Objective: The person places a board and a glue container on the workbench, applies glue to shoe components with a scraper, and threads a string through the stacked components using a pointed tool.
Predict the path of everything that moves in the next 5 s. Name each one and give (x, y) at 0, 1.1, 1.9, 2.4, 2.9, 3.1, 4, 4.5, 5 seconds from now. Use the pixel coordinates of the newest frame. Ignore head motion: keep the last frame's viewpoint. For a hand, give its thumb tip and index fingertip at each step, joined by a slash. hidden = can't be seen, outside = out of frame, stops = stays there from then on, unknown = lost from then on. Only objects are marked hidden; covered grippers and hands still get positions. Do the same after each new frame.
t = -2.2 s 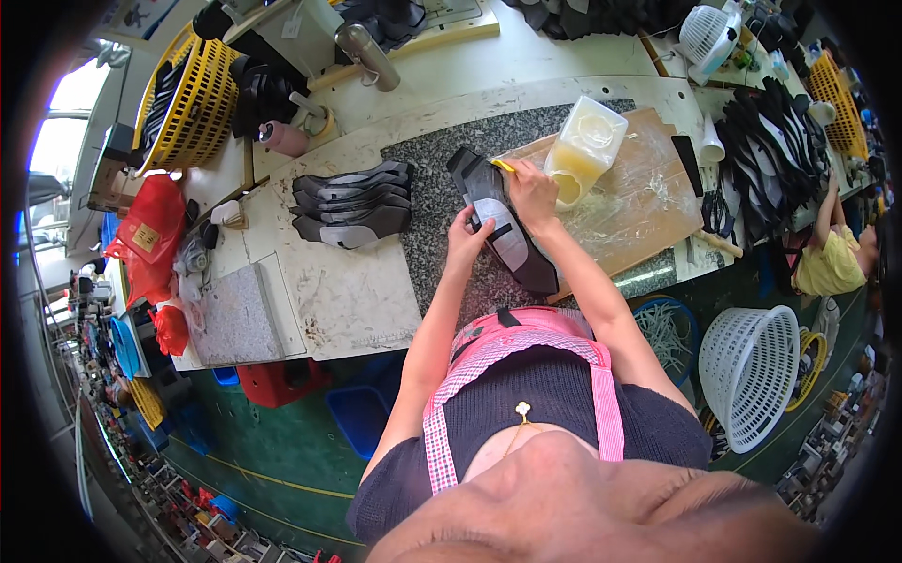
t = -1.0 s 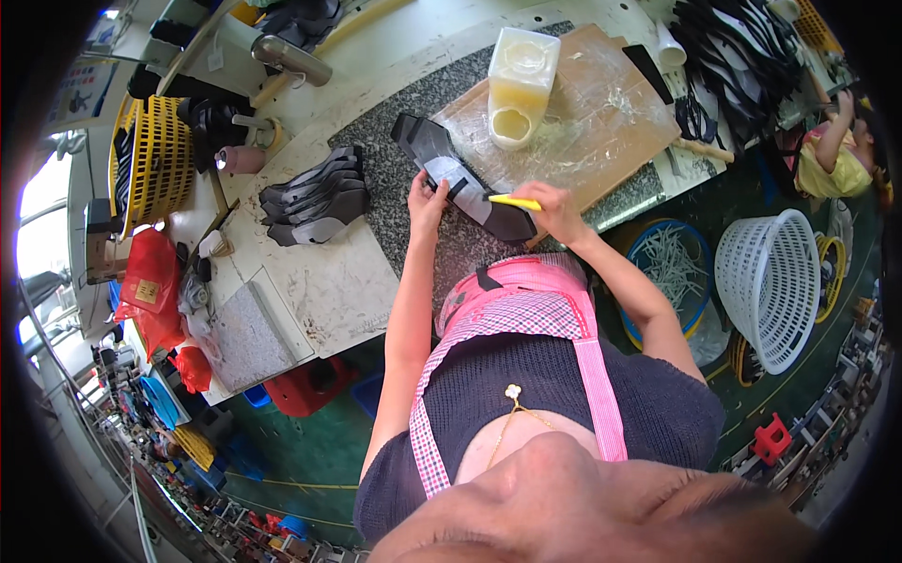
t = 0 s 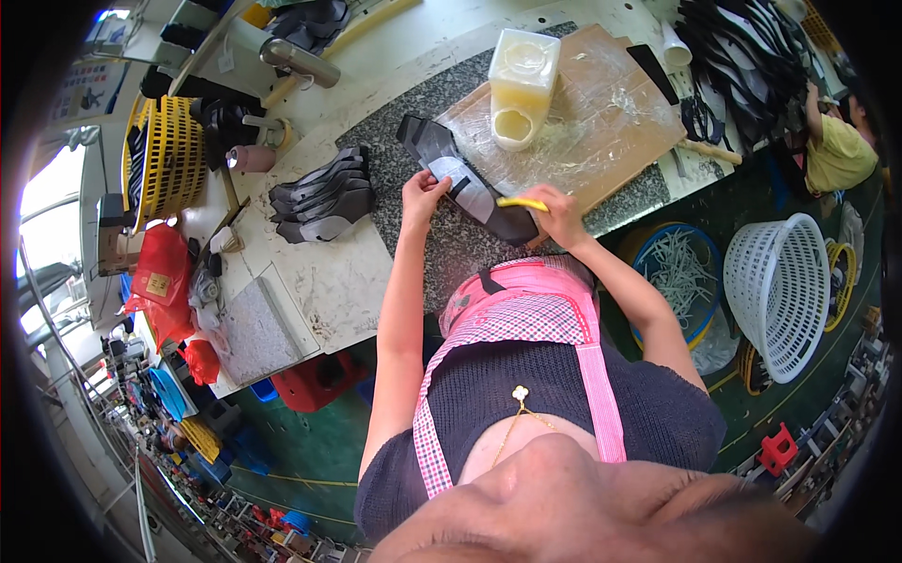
yellow glue scraper brush: (523, 203) (463, 149) (496, 177) (543, 130) (480, 149) (434, 120) (458, 146) (527, 219) (529, 208)
black and grey shoe component: (464, 183) (466, 184) (345, 246) (324, 235) stops
left hand: (448, 179)/(439, 172) (451, 181)/(453, 186) (339, 259)/(336, 254) (324, 257)/(322, 256) (421, 213)/(410, 207) (456, 196)/(445, 192) (459, 190)/(456, 184) (455, 189)/(452, 182) (450, 191)/(448, 184)
right hand: (535, 203)/(523, 198) (472, 144)/(478, 146) (502, 174)/(513, 175) (545, 135)/(547, 133) (486, 147)/(495, 152) (445, 123)/(445, 122) (468, 148)/(473, 146) (541, 212)/(528, 209) (537, 210)/(527, 205)

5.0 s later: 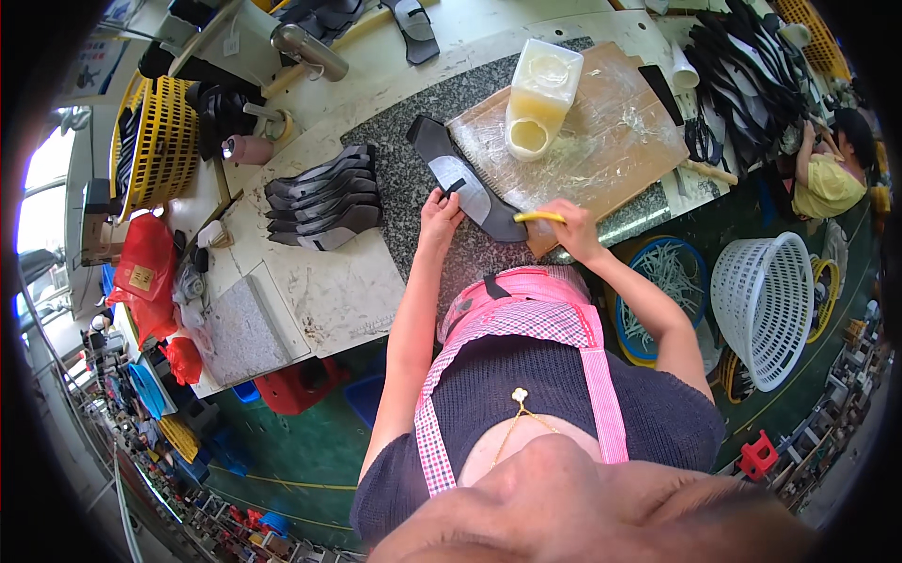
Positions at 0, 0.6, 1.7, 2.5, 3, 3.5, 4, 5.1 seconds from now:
yellow glue scraper brush: (538, 217) (546, 162) (471, 162) (459, 154) (464, 194) (559, 186) (578, 169) (547, 129)
black and grey shoe component: (464, 183) (464, 185) (464, 183) (464, 182) (457, 177) (454, 194) (464, 227) (336, 262)
left hand: (458, 193)/(455, 187) (457, 199)/(453, 187) (454, 199)/(449, 182) (442, 185)/(446, 183) (425, 180)/(436, 178) (438, 215)/(437, 199) (409, 261)/(419, 250) (339, 277)/(329, 270)
right hand: (546, 219)/(537, 213) (551, 170)/(548, 162) (481, 172)/(475, 169) (470, 154)/(470, 151) (481, 189)/(474, 189) (567, 184)/(567, 182) (587, 168)/(587, 178) (605, 147)/(597, 143)

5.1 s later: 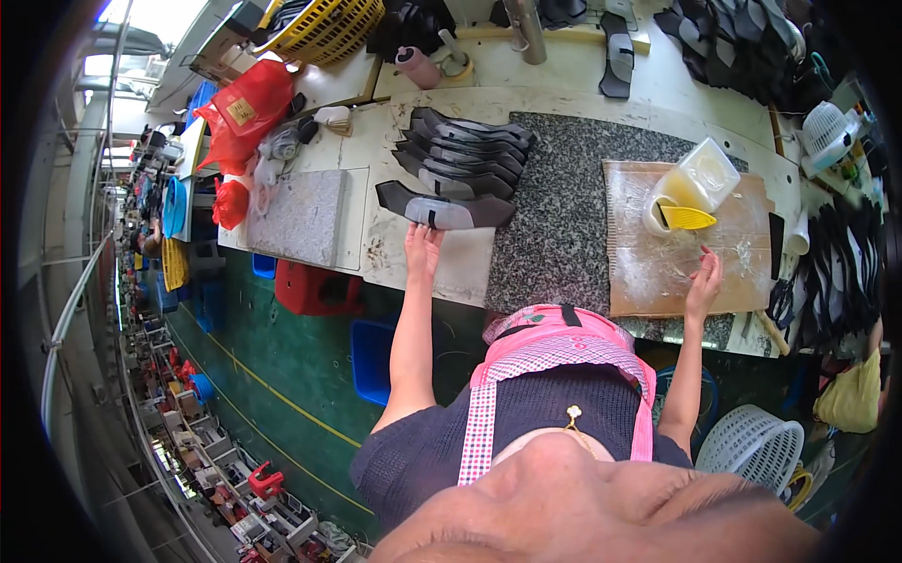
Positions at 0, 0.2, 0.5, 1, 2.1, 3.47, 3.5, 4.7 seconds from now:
yellow glue scraper brush: (685, 217) (685, 217) (685, 217) (685, 217) (687, 218) (621, 170) (620, 175) (630, 221)
black and grey shoe component: (443, 211) (436, 195) (447, 193) stops
black and grey shoe component: (617, 55) (617, 55) (617, 55) (617, 55) (613, 48) (592, 230) stops
left hand: (428, 226)/(423, 214) (422, 207)/(417, 199) (411, 209)/(412, 204) (566, 277)/(567, 261) (603, 63)/(589, 60) (587, 242)/(585, 229) (587, 241)/(586, 229) (580, 227)/(582, 217)
right hand: (711, 258)/(705, 250) (715, 263)/(709, 256) (711, 254)/(714, 247) (696, 215)/(739, 168) (667, 241)/(686, 233) (626, 190)/(626, 189) (624, 189)/(625, 190) (631, 233)/(630, 232)

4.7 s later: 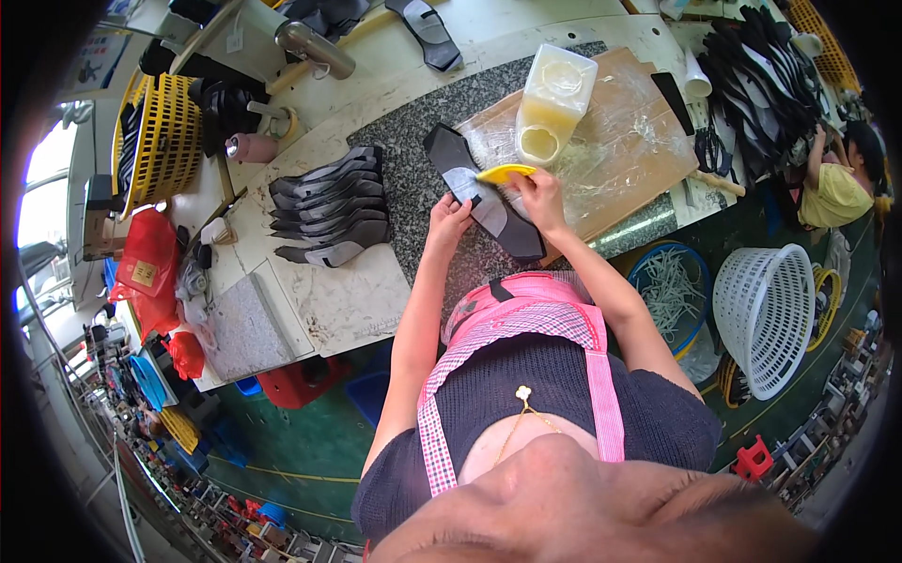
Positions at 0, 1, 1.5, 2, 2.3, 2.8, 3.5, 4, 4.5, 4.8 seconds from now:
yellow glue scraper brush: (506, 173) (509, 193) (483, 177) (541, 198) (561, 182) (595, 164) (585, 151) (567, 149) (485, 144) (482, 148)
black and grey shoe component: (482, 197) (480, 198) (482, 197) (456, 211) (344, 277) (335, 265) stops
black and grey shoe component: (427, 30) (427, 30) (427, 30) (427, 30) (427, 30) (427, 30) (387, 39) (478, 215) (489, 207) (488, 207)
left hand: (471, 200)/(468, 189) (454, 191)/(460, 181) (415, 172)/(455, 178) (441, 217)/(448, 211) (336, 280)/(337, 279) (307, 241)/(285, 240) (375, 61)/(366, 64) (440, 161)/(427, 155) (475, 208)/(445, 186) (477, 213)/(459, 196)
right hand: (518, 179)/(517, 178) (526, 204)/(514, 195) (494, 173)/(495, 171) (553, 200)/(552, 195) (570, 180)/(571, 183) (603, 165)/(600, 170) (595, 160)/(594, 164) (576, 149)/(578, 160) (496, 151)/(494, 144) (497, 155)/(494, 151)

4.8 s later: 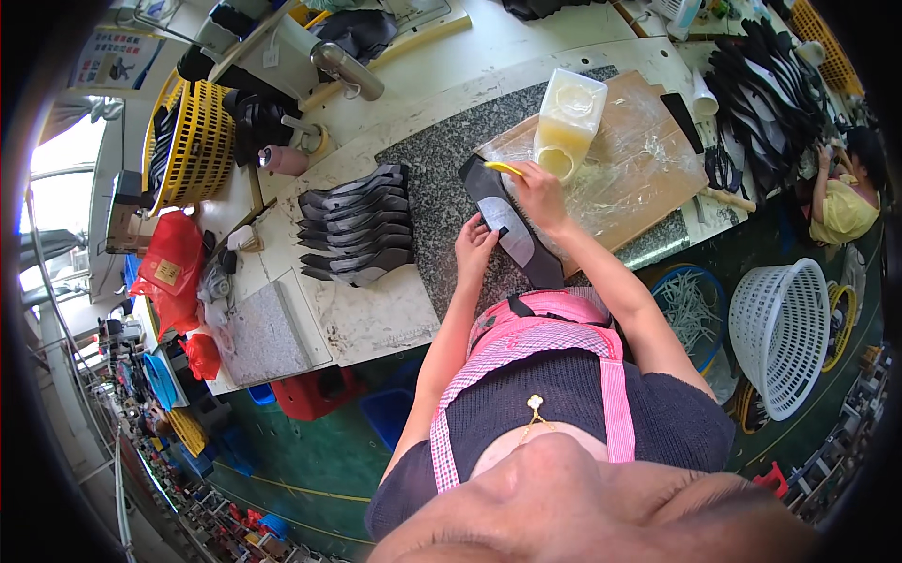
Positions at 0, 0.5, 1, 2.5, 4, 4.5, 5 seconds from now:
yellow glue scraper brush: (503, 167) (533, 191) (568, 266) (575, 238) (567, 148) (597, 74) (691, 54)
translucent plastic glue container: (568, 122) (568, 122) (568, 122) (568, 122) (570, 126) (583, 73) (677, 52)
black and grey shoe component: (509, 227) (508, 227) (510, 226) (517, 226) (362, 288) stops
left hand: (498, 232)/(481, 215) (497, 232)/(480, 214) (494, 230)/(476, 211) (504, 231)/(501, 235) (524, 263)/(537, 248) (528, 269)/(537, 253) (542, 212)/(537, 208)
right hand: (517, 174)/(515, 171) (548, 201)/(550, 202) (589, 269)/(579, 265) (591, 241)/(587, 235) (592, 127)/(525, 121) (620, 107)/(586, 50) (676, 77)/(705, 48)

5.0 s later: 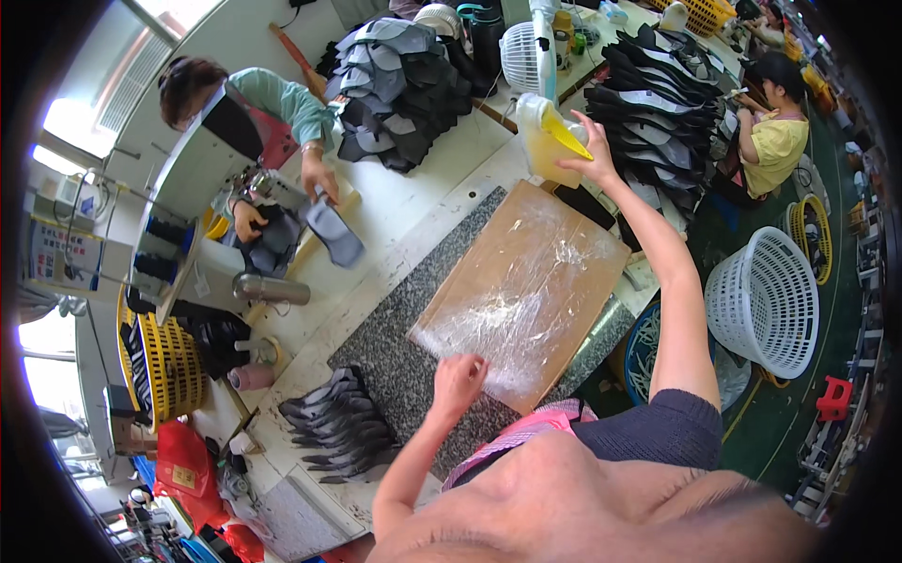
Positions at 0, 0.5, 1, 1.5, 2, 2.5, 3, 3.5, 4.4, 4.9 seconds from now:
glue-stained cardboard board: (520, 296) (520, 296) (520, 296) (520, 296) (520, 296) (520, 296) (496, 318) (493, 307) (498, 317) (596, 285)
long white string: hidden hidden hidden (393, 208) (384, 293) (407, 321) (382, 344) (428, 315) (434, 329) (448, 345)
left hand: (487, 364)/(481, 362) (507, 191)/(509, 185) (496, 183)/(495, 181) (340, 356)/(348, 362) (343, 488)/(352, 490) (317, 498)/(326, 501) (257, 498)/(264, 501) (419, 560)/(427, 560) (423, 542)/(425, 540) (419, 547)/(428, 547)
right hand: (560, 164)/(575, 115) (568, 156)/(590, 110) (556, 155)/(583, 121) (548, 173)/(588, 136) (633, 221)/(634, 226) (612, 249)/(617, 238) (587, 253)/(588, 252) (557, 220)/(560, 216) (584, 297)/(603, 279) (666, 228)/(667, 224)

